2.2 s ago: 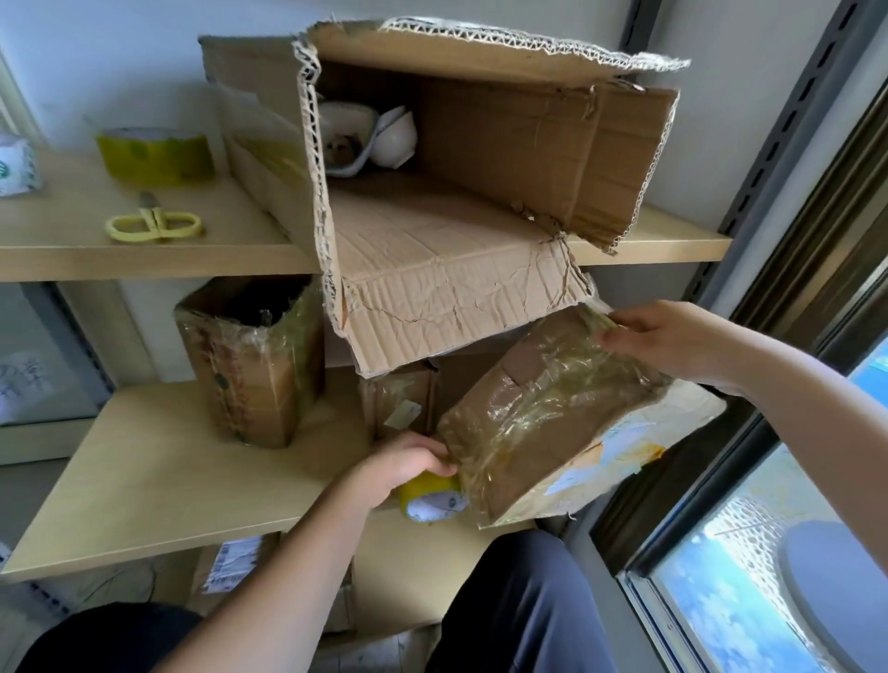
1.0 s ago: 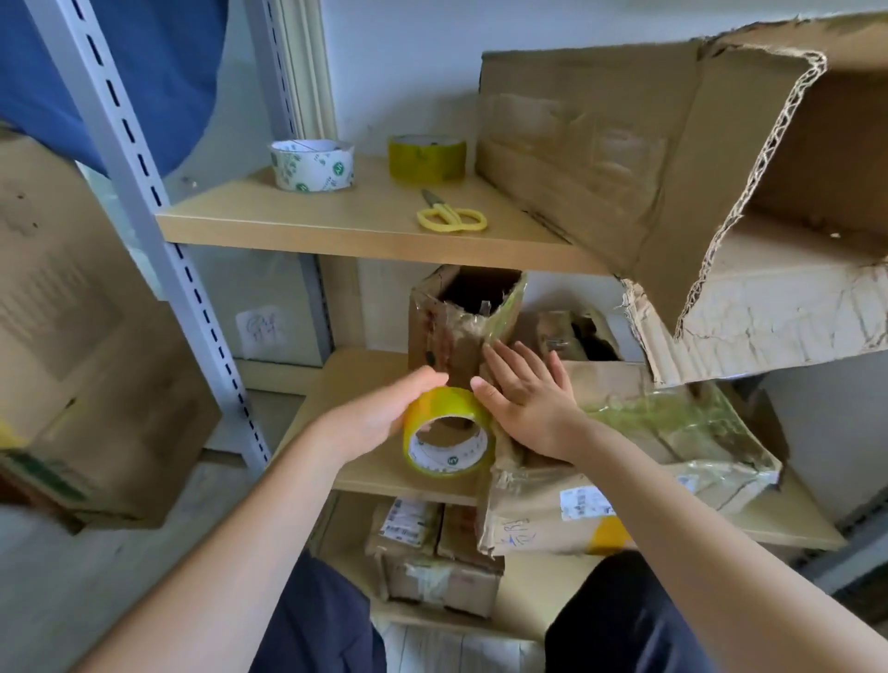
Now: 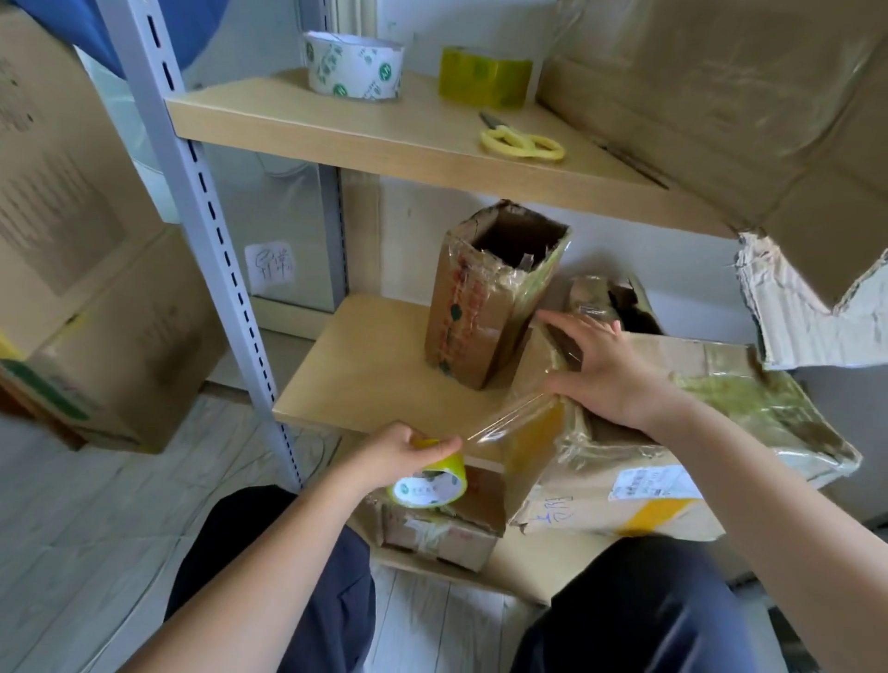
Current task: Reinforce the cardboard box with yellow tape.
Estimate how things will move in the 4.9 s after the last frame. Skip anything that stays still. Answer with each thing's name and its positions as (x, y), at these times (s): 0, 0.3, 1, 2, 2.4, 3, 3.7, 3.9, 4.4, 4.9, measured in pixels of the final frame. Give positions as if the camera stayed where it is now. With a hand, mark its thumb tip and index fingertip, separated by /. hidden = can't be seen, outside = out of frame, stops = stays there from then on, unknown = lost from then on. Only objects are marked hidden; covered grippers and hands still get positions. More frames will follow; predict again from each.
cardboard box with orange tape stripe: (666, 444) (713, 444) outside (830, 473) (668, 456) (715, 480) (739, 464) (734, 463) (758, 455) (751, 420)
yellow tape roll: (427, 475) (463, 423) (635, 394) (614, 453) (565, 402) (809, 437) (586, 427) (564, 424) (566, 449) (559, 467)
left hand: (466, 438)/(409, 450) (509, 383)/(458, 422) (700, 389)/(671, 388) (662, 432)/(664, 443) (645, 372)/(596, 404) (887, 424)/(838, 449) (655, 396)/(586, 416) (629, 393)/(571, 412) (640, 413)/(571, 431) (571, 410)/(573, 416)
right hand: (540, 373)/(536, 301) (652, 370)/(650, 319) outside outside (818, 414)/(785, 420) outside outside/(875, 426) outside/(878, 425) (751, 401)/(857, 418) (625, 400)/(649, 354)

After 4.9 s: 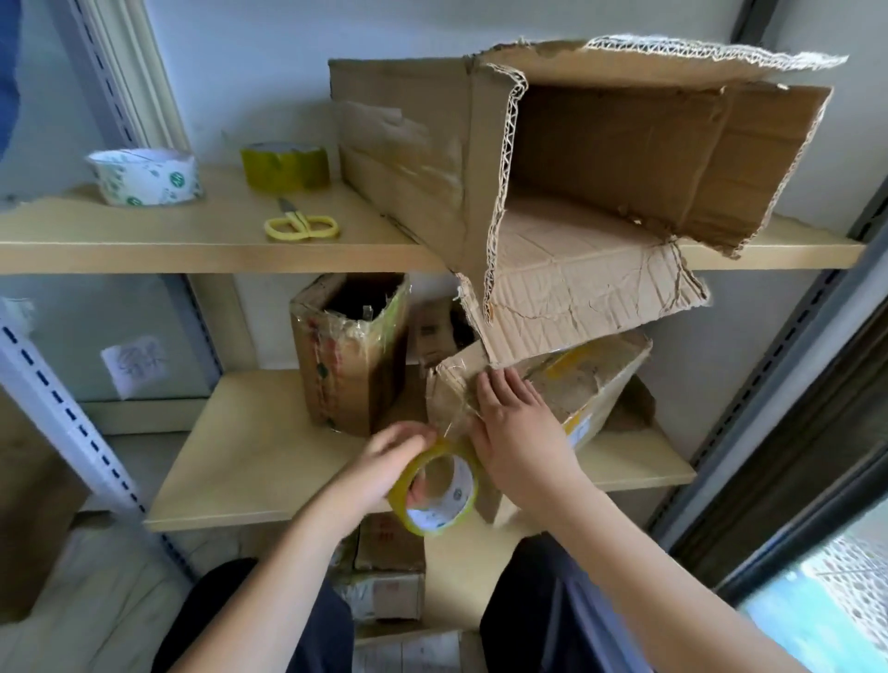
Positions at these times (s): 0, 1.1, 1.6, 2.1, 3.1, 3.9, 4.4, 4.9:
cardboard box with orange tape stripe: (555, 402) (529, 404) stops
yellow tape roll: (433, 487) hidden hidden (489, 491) (459, 513) (352, 565) (311, 553) (287, 547)
yellow-handled scissors: (298, 223) hidden (299, 212) (541, 531) (560, 480) (209, 193) (280, 215) (280, 215)
right hand: (466, 412)/(482, 367) (265, 239)/(270, 221) (344, 202)/(342, 194) (544, 534)/(538, 532) (538, 493)/(562, 513) (248, 206)/(253, 223) (264, 458)/(289, 420) (310, 492)/(301, 502)

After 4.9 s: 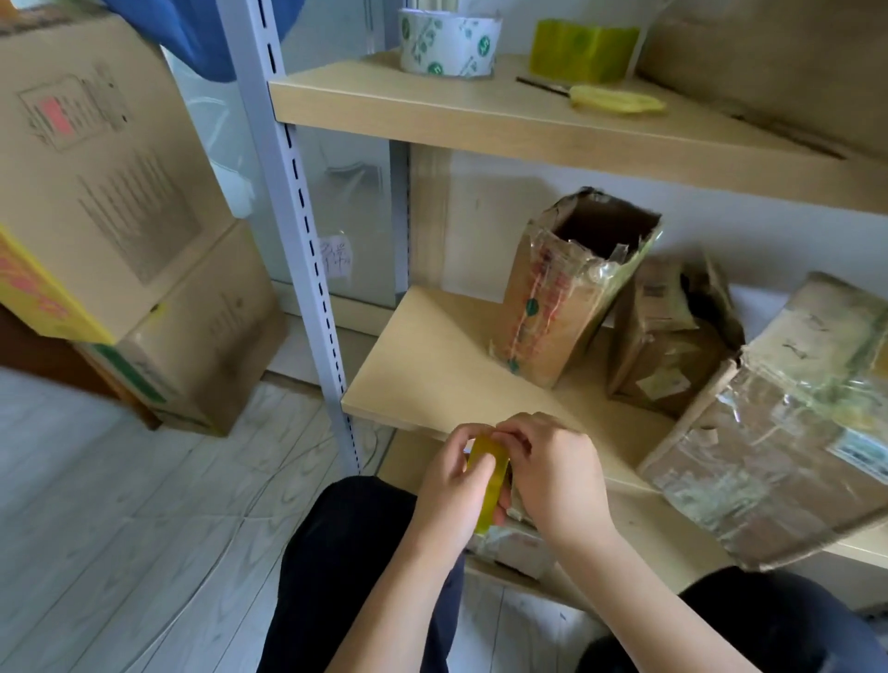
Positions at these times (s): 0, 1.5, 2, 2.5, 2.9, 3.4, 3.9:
cardboard box with orange tape stripe: (791, 423) (791, 423) (780, 448) (780, 446) (862, 474) (830, 463) (847, 484)
yellow tape roll: (488, 482) (399, 216) (387, 209) stops
left hand: (494, 453)/(507, 438) (356, 123)/(374, 136) (736, 351)/(752, 328) (784, 424)/(807, 351) (817, 539)/(844, 459) (773, 544)/(793, 493) outside/(768, 436)
right hand: (507, 432)/(495, 438) (462, 50)/outside (855, 400)/(836, 377) (792, 452)/(815, 399) outside outside outside

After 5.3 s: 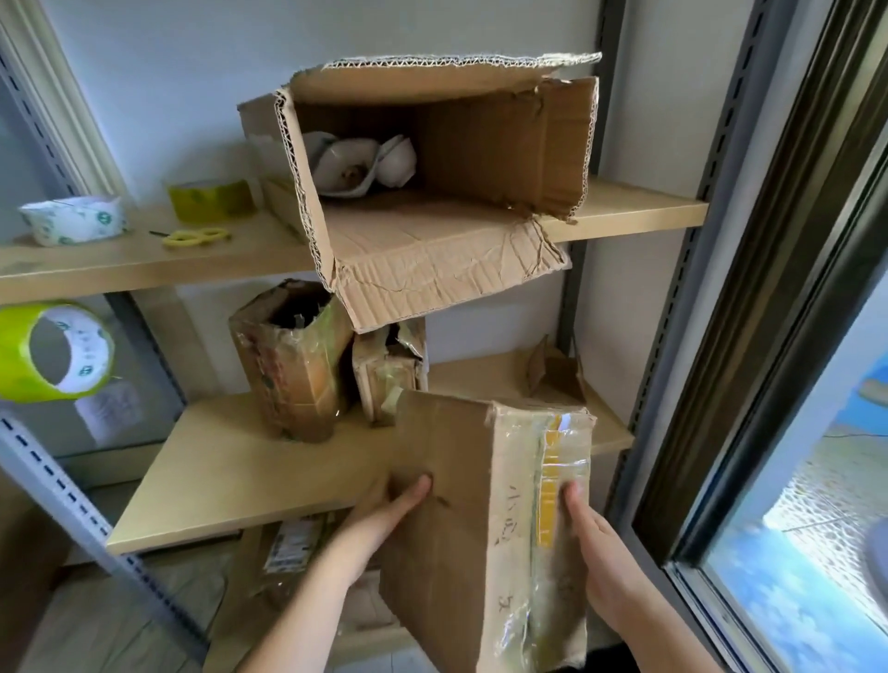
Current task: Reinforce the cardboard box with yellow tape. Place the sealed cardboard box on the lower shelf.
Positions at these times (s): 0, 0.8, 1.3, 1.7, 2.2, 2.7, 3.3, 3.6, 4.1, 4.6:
cardboard box with orange tape stripe: (488, 534) (404, 521) (428, 564) (468, 672) (474, 597) (479, 575) (515, 544) (529, 542) (532, 519) (531, 513)
left hand: (435, 466)/(405, 460) (320, 487)/(337, 491) (344, 534)/(340, 536) (377, 598)/(414, 600) (441, 570)/(440, 577) (432, 546)/(417, 567) (471, 537)/(481, 567) (499, 582)/(486, 596) (521, 582)/(520, 565) (434, 547)/(439, 535)
right hand: (566, 482)/(526, 496) (483, 474)/(475, 466) (484, 533)/(463, 547) (499, 594)/(471, 616) (512, 547)/(506, 544) (499, 579)/(550, 574) (571, 578)/(588, 563) (571, 579)/(585, 621) (552, 559)/(587, 545) (454, 557)/(450, 562)

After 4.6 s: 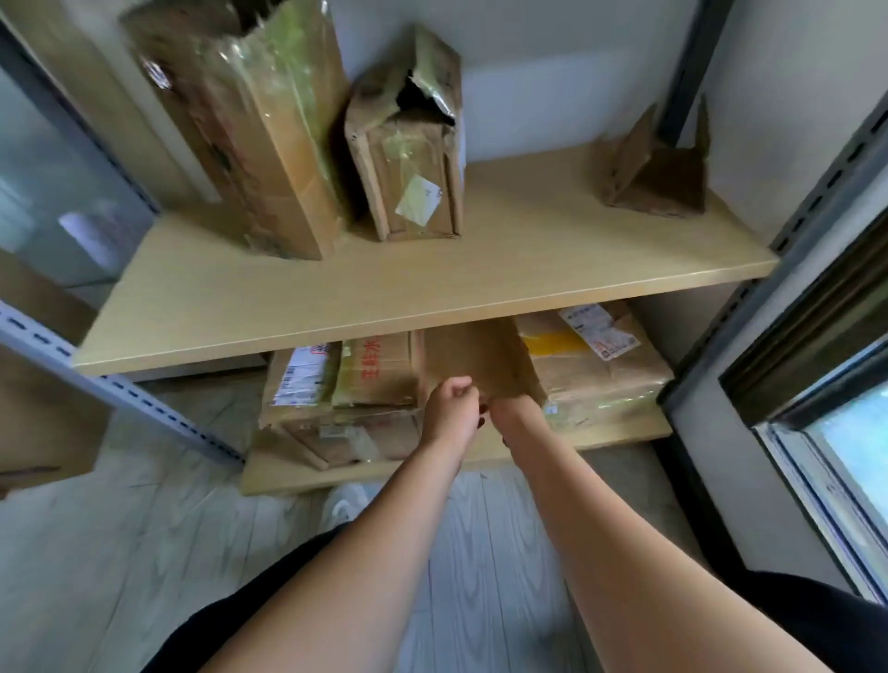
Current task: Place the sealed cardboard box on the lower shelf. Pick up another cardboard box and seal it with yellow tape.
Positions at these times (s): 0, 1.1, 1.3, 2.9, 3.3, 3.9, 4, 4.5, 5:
cardboard box with red lettering: (344, 393) (364, 405) (371, 418) (394, 445) (413, 441) (422, 428) (422, 428) (411, 439) (413, 478)
left hand: (469, 391)/(476, 378) (352, 429)/(286, 370) (356, 462)/(301, 410) (417, 433)/(403, 475) (354, 409)/(285, 356) (327, 414)/(299, 419) (323, 420)/(300, 423) (293, 437)/(290, 431) (298, 487)/(292, 485)
right hand: (494, 403)/(488, 407) (362, 432)/(420, 355) (378, 442)/(433, 380) (463, 411)/(483, 396) (484, 405)/(529, 393) (497, 382)/(506, 370) (516, 394)/(521, 389) (483, 402)/(506, 400) (521, 440)/(532, 464)

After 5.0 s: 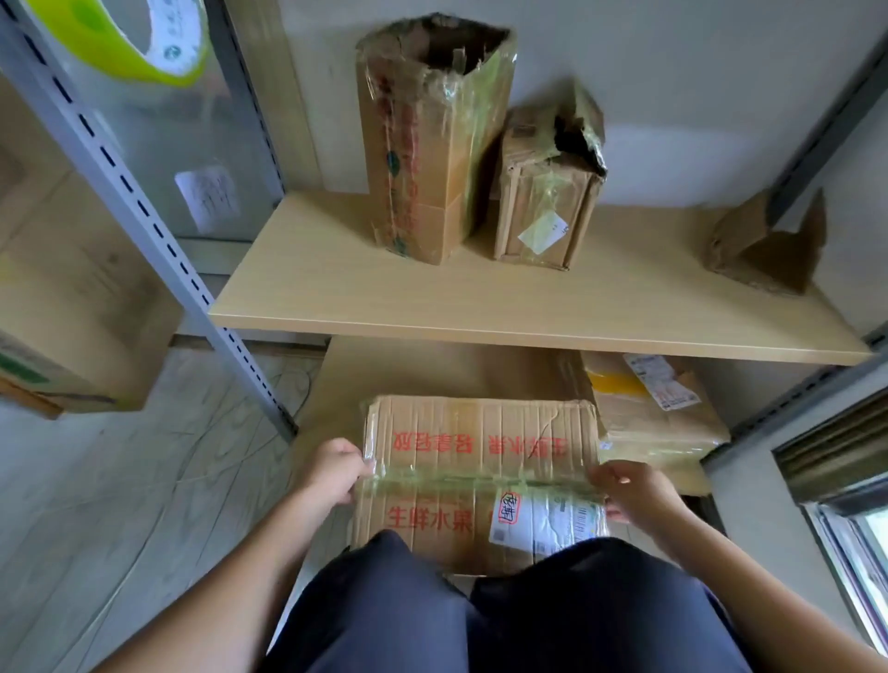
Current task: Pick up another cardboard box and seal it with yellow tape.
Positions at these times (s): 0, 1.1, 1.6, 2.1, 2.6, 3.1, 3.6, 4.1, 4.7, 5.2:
yellow tape roll: (122, 28) (122, 28) (122, 28) (122, 28) (141, 12) outside outside outside (416, 363) (493, 432)
left hand: (371, 465)/(364, 463) (378, 456)/(367, 450) (320, 423)/(308, 412) outside outside outside outside outside (514, 313)/(540, 317) (556, 435)/(571, 390)
right hand: (587, 467)/(594, 492) (592, 465)/(596, 488) (583, 431)/(616, 399) (410, 188)/(392, 167) outside outside outside outside (592, 256)/(602, 277) (634, 412)/(634, 422)

